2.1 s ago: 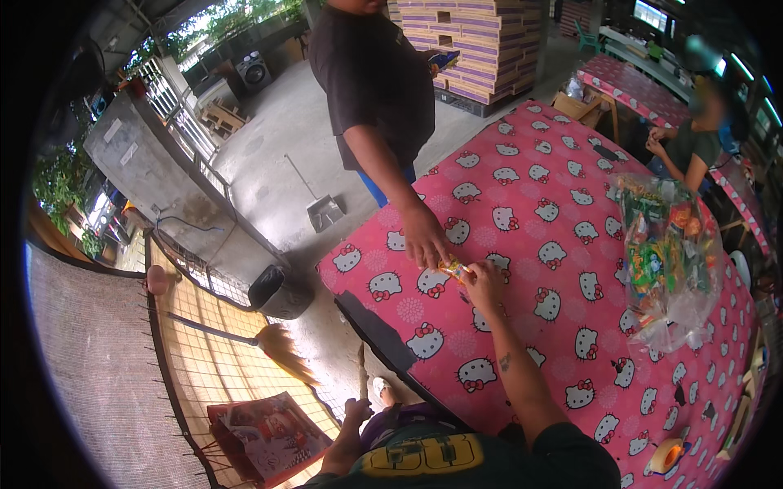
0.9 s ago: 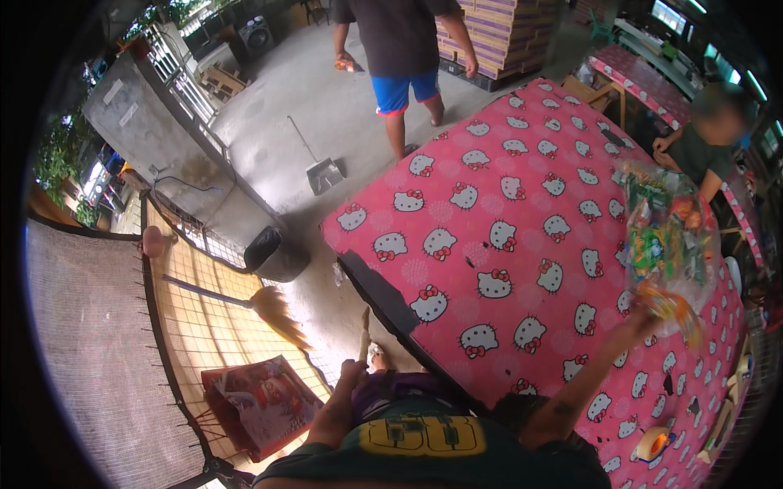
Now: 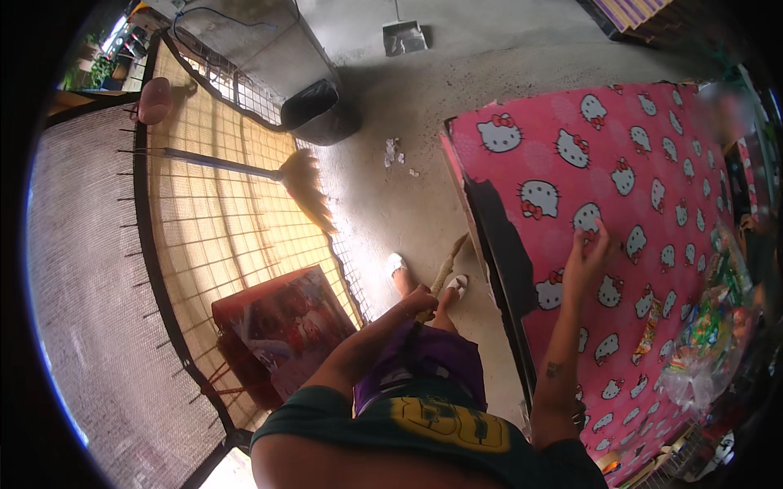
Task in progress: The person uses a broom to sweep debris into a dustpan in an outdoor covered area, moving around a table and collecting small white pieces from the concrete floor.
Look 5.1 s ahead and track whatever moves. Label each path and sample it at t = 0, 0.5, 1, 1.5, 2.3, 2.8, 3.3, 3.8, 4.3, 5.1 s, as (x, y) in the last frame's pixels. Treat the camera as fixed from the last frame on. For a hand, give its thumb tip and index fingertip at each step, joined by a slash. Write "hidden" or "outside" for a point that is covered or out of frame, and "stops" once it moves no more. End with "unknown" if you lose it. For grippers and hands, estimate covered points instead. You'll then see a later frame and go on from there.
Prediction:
straw broom with a pale yellow handle: (445, 270) (434, 208) (424, 202) (414, 191) (409, 210) (420, 215) (418, 212) (437, 261) (416, 230) (430, 286)
left hand: (437, 305)/(432, 298) (423, 204)/(422, 202) (423, 242)/(417, 237) (405, 234)/(408, 224) (378, 233)/(382, 235) (383, 232)/(391, 234) (389, 230)/(393, 230) (420, 304)/(418, 299) (395, 234)/(397, 230) (400, 290)/(398, 290)
right hand: (581, 232)/(597, 223) (548, 205)/(566, 194) (542, 202)/(561, 191) (538, 198)/(558, 186) (531, 193)/(553, 181) (528, 198)/(550, 188) (530, 197)/(552, 188) (531, 202)/(553, 193) (533, 203)/(555, 194) (528, 197)/(549, 187)

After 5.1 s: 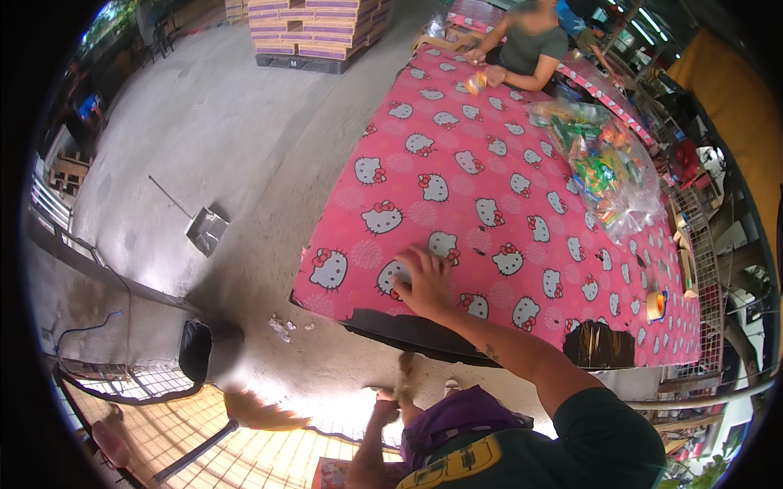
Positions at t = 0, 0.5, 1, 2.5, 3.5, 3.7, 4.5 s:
straw broom with a pale yellow handle: (403, 380) (317, 341) (342, 399) (347, 347) (317, 361) (278, 339) (279, 352)
left hand: (389, 405)/(388, 406) (329, 376)/(322, 374) (353, 400)/(353, 402) (347, 368)/(344, 365) (326, 385)/(323, 386) (289, 363)/(287, 364) (303, 337)/(296, 335)

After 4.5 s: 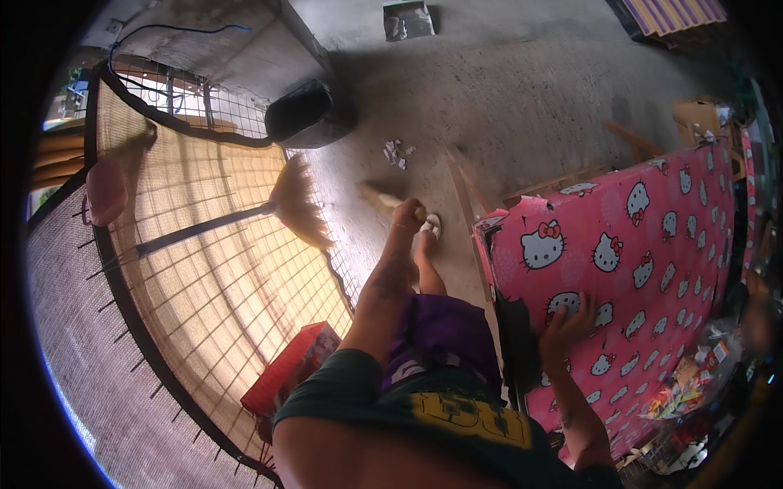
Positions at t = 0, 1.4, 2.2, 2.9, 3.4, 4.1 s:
straw broom with a pale yellow handle: (390, 202) (325, 224) (316, 193) (312, 183) (286, 136) (324, 118)
black plastic trash bin: (307, 115) (307, 115) (307, 115) (318, 108) (417, 93) (470, 95)
left hand: (424, 214)/(420, 206) (352, 245)/(350, 244) (322, 262)/(315, 249) (314, 261)/(305, 249) (296, 177)/(293, 172) (342, 151)/(334, 145)
right hand: (566, 306)/(585, 295) (553, 310)/(577, 297) (355, 117)/(363, 103) (353, 115)/(364, 106) (475, 96)/(482, 91) (525, 114)/(529, 108)

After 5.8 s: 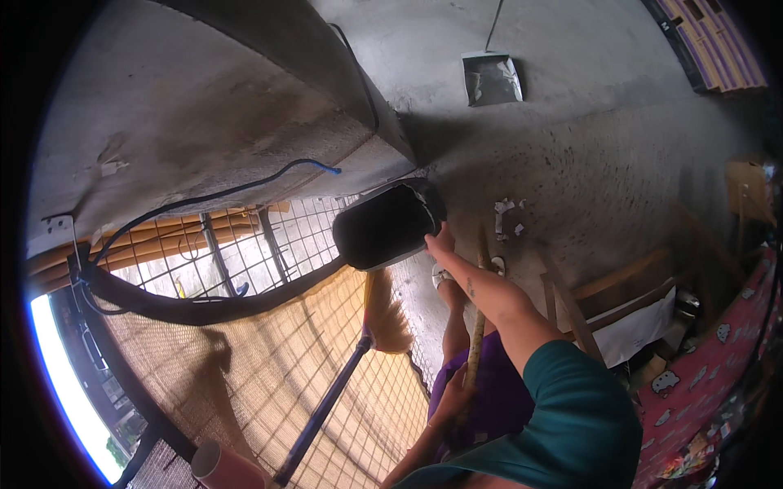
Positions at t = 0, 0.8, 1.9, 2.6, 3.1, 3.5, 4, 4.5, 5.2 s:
straw broom with a pale yellow handle: (480, 312) (491, 199) (434, 38) (439, 49) (517, 37) (402, 33) (551, 28) (565, 61) (499, 105)
long-handled metal dustpan: (492, 78) (492, 78) (513, 30) (517, 23) (517, 23) (535, 19) (567, 20) (567, 29) (525, 48)
black plastic trash bin: (389, 225) (408, 215) stops
left hand: (474, 385)/(464, 361) (487, 300)/(473, 269) (456, 86)/(439, 80) (487, 88)/(466, 86) (546, 79)/(529, 75) (444, 48)/(436, 52) (575, 72)/(553, 61) (612, 97)/(594, 96) (548, 136)/(530, 137)
right hand: (427, 235)/(440, 219) (579, 58)/(584, 45) outside outside outside outside outside (594, 15)/(590, 14) (553, 12)/(551, 12)

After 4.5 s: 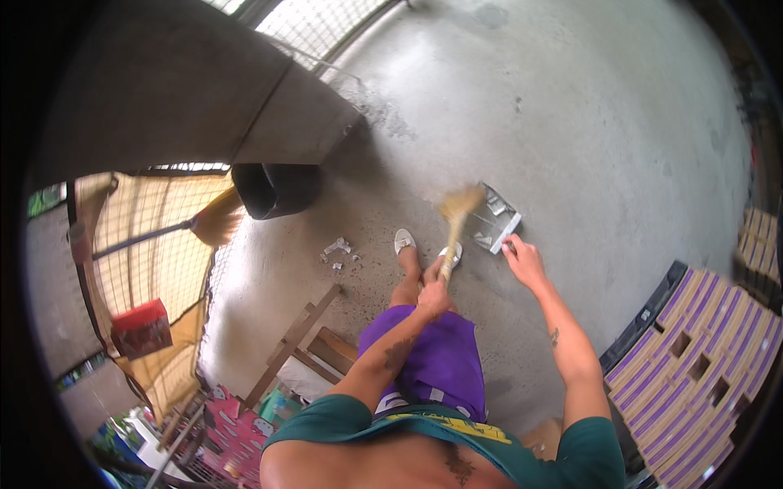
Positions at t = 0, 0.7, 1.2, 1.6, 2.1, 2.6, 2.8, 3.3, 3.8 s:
straw broom with a pale yellow handle: (454, 232) (352, 204) (411, 239) (357, 222) (300, 314) (328, 296) (312, 320) (361, 284) (327, 275)
long-handled metal dustpan: (492, 220) (415, 194) (386, 193) (385, 209) (361, 250) (321, 273) (316, 272) (323, 275) (337, 271)
left hand: (439, 292)/(434, 275) (348, 257)/(344, 243) (406, 296)/(401, 279) (382, 275)/(372, 260) (342, 338)/(328, 332) (369, 314)/(356, 309) (355, 337)/(341, 331) (397, 319)/(386, 309) (368, 292)/(361, 290)
right hand: (503, 247)/(505, 241) (451, 208)/(460, 203) (401, 188)/(415, 185) (399, 195)/(409, 190) (368, 245)/(376, 233) (321, 282)/(327, 270) (319, 293)/(325, 281) (321, 285)/(328, 272) (330, 263)/(338, 252)

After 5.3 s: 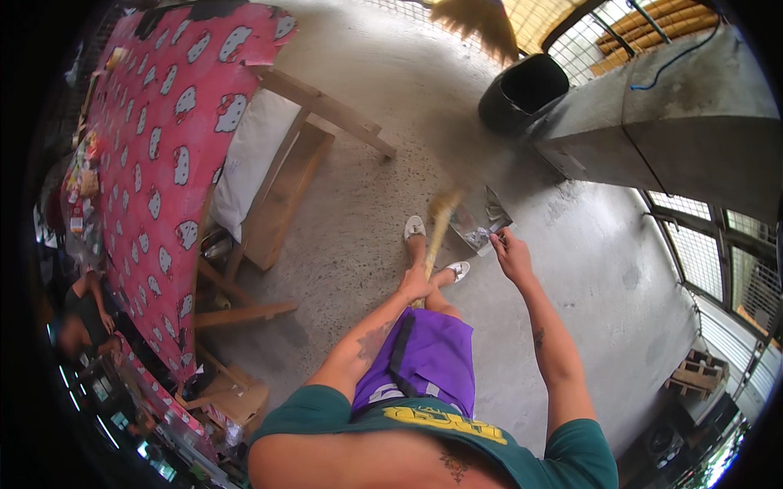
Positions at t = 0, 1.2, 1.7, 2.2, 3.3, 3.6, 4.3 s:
straw broom with a pale yellow handle: (438, 232) (370, 141) (443, 191) (388, 213) (449, 274) (443, 321) (459, 334)
long-handled metal dustpan: (481, 220) (431, 171) (448, 169) (444, 173) (464, 206) (474, 207) (472, 233)
left hand: (426, 282)/(422, 266) (372, 192)/(369, 176) (452, 254)/(445, 241) (446, 237)/(436, 238) (481, 338)/(466, 319) (482, 361)/(470, 351) (502, 359)/(486, 353)
right hand: (492, 236)/(499, 238) (468, 170)/(479, 172) (468, 162)/(479, 165) (458, 180)/(470, 175) (471, 218)/(474, 209) (467, 216)/(469, 206) (469, 215)/(481, 204)

